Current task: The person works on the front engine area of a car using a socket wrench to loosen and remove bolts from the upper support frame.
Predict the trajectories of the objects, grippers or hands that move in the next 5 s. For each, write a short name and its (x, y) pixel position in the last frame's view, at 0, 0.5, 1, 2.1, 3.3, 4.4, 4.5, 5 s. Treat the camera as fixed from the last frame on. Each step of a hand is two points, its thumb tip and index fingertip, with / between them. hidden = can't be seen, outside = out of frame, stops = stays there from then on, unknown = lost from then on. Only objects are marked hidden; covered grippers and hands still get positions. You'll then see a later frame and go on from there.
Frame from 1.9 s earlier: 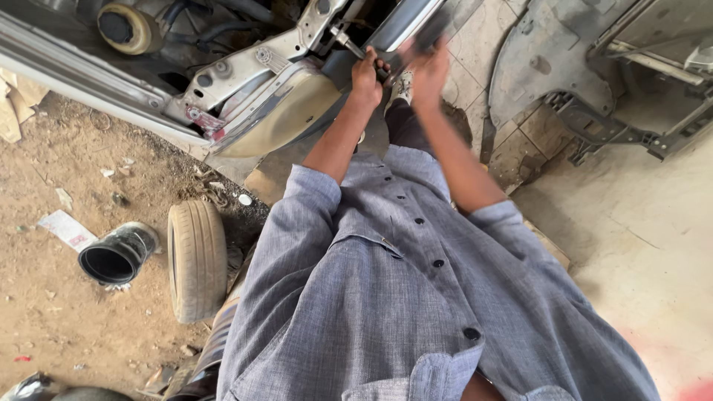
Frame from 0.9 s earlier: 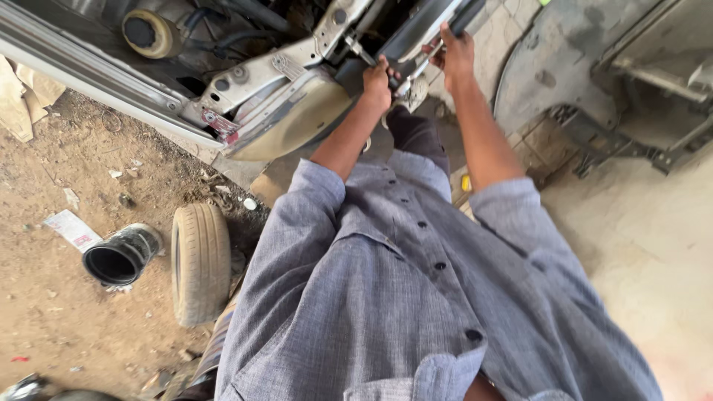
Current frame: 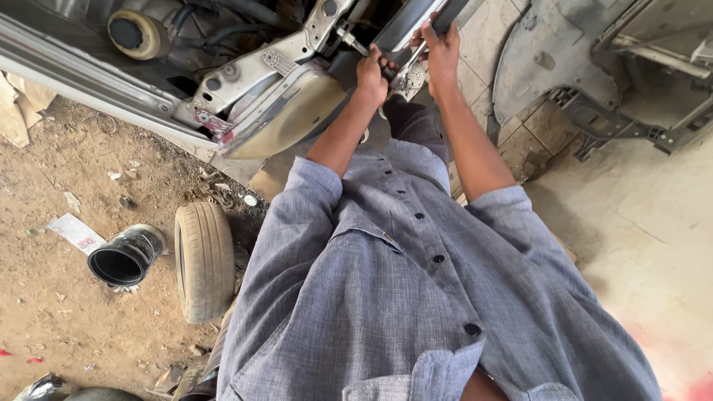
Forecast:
ratchet socket wrench with black handle and extension: (409, 63) (407, 69) (406, 68) (391, 79) (411, 70) (407, 78) (391, 93) (402, 79)
left hand: (373, 41)/(380, 54) (372, 45)/(378, 55) (369, 46)/(375, 59) (366, 44)/(376, 62) (368, 41)/(378, 58) (376, 62)/(381, 67) (373, 62)/(378, 71) (369, 58)/(373, 68)
right hand: (421, 31)/(430, 22) (407, 76)/(407, 58) (407, 71)/(407, 60) (387, 82)/(397, 78) (411, 49)/(412, 52) (403, 81)/(409, 72) (391, 99)/(391, 90) (414, 72)/(423, 57)

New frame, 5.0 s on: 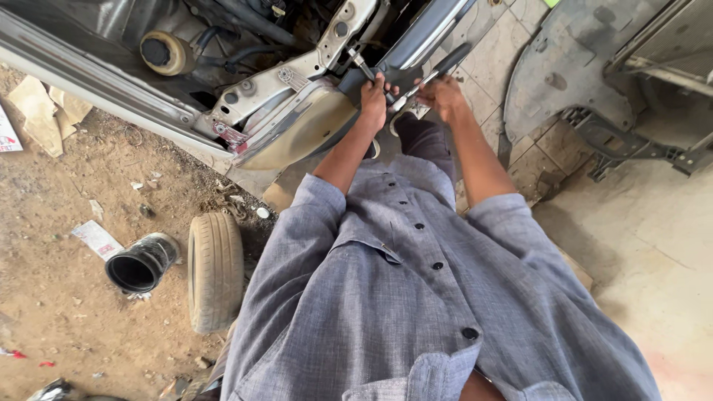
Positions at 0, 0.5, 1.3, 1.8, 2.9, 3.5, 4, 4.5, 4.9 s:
ratchet socket wrench with black handle and extension: (412, 92) (385, 113) (387, 110) (411, 90) (392, 108) (411, 88) (415, 85) (396, 105) (419, 91)
left hand: (380, 72)/(384, 82) (379, 67)/(383, 81) (376, 63)/(382, 73) (377, 64)/(381, 74) (374, 61)/(381, 72) (377, 60)/(384, 72) (379, 55)/(387, 72) (376, 59)/(384, 73) (386, 61)/(389, 75)
right hand: (423, 86)/(433, 72) (384, 126)/(380, 115) (388, 122)/(386, 112) (420, 72)/(430, 61) (392, 130)/(384, 120) (412, 73)/(421, 65) (421, 68)/(427, 62) (392, 125)/(388, 114) (437, 63)/(433, 67)

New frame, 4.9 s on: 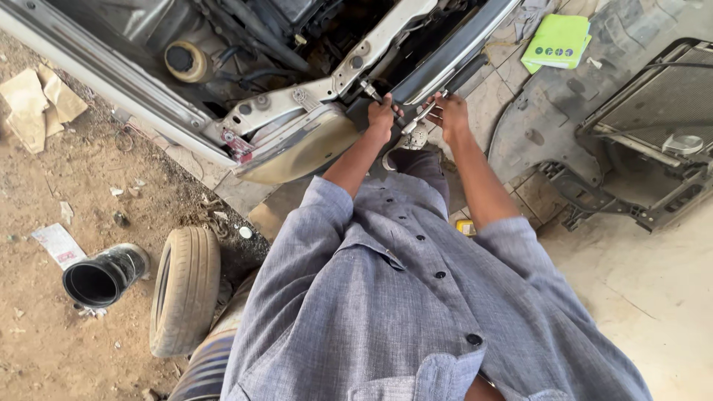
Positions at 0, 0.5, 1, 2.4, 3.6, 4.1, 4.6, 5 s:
ratchet socket wrench with black handle and extension: (419, 117) (398, 133) (406, 157) (337, 181) stops
left hand: (390, 88)/(392, 101) (380, 86)/(390, 99) (423, 115)/(423, 121) (316, 127)/(325, 136) stops
right hand: (438, 94)/(433, 97) (394, 156)/(386, 144) (397, 174)/(391, 162) (365, 66)/(364, 74) (368, 83)/(375, 87) (357, 73)/(365, 88) (354, 81)/(360, 85) (356, 78)/(359, 86)

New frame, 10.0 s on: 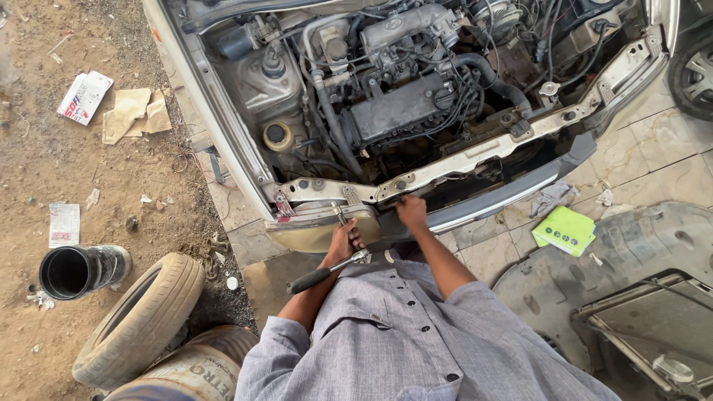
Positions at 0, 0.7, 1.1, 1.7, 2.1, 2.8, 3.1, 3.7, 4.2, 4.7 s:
ratchet socket wrench with black handle and extension: (346, 262) (344, 262) (344, 261) (340, 262) (340, 261) (339, 260) (342, 259) (426, 255) (437, 251) (436, 249)
left hand: (354, 217)/(352, 224) (351, 217)/(348, 226) (352, 217)/(348, 223) (350, 217)/(346, 222) (347, 217)/(344, 223) (346, 217)/(343, 224) (340, 209)/(346, 222) (405, 220)/(405, 229) (425, 235)/(422, 229) (423, 235)/(422, 233)
right hand: (393, 200)/(397, 203) (398, 195)/(394, 201) (399, 199)/(400, 201) (400, 195)/(392, 200) (400, 195)/(397, 200) (403, 195)/(406, 199) (396, 199)/(408, 187) (436, 243)/(436, 245) (457, 235)/(453, 242) (455, 234)/(451, 239)

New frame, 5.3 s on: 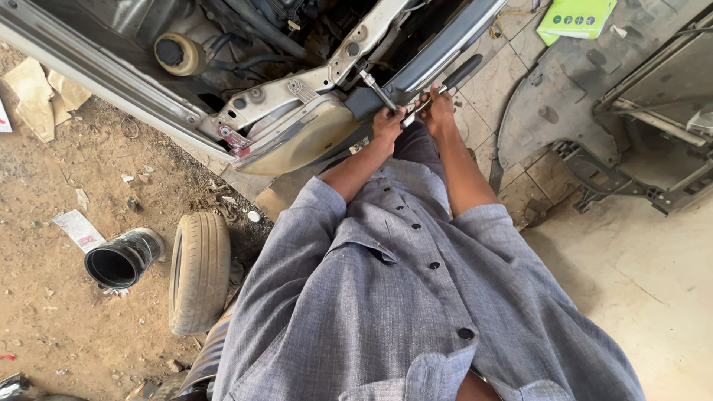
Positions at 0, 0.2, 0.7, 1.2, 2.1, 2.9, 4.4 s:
ratchet socket wrench with black handle and extension: (419, 109) (418, 112) (403, 125) (414, 114) (416, 120) (418, 115) (399, 130)
left hand: (405, 109)/(403, 112) (400, 104)/(401, 113) (391, 96)/(397, 108) (392, 97)/(397, 106) (391, 101)/(395, 111) (392, 97)/(396, 108) (387, 85)/(394, 98)
right hand: (436, 83)/(432, 90) (431, 87)/(428, 90) (400, 140)/(400, 134) (425, 90)/(420, 93) (416, 121)/(421, 110) (412, 118)/(414, 110) (394, 138)/(391, 133)

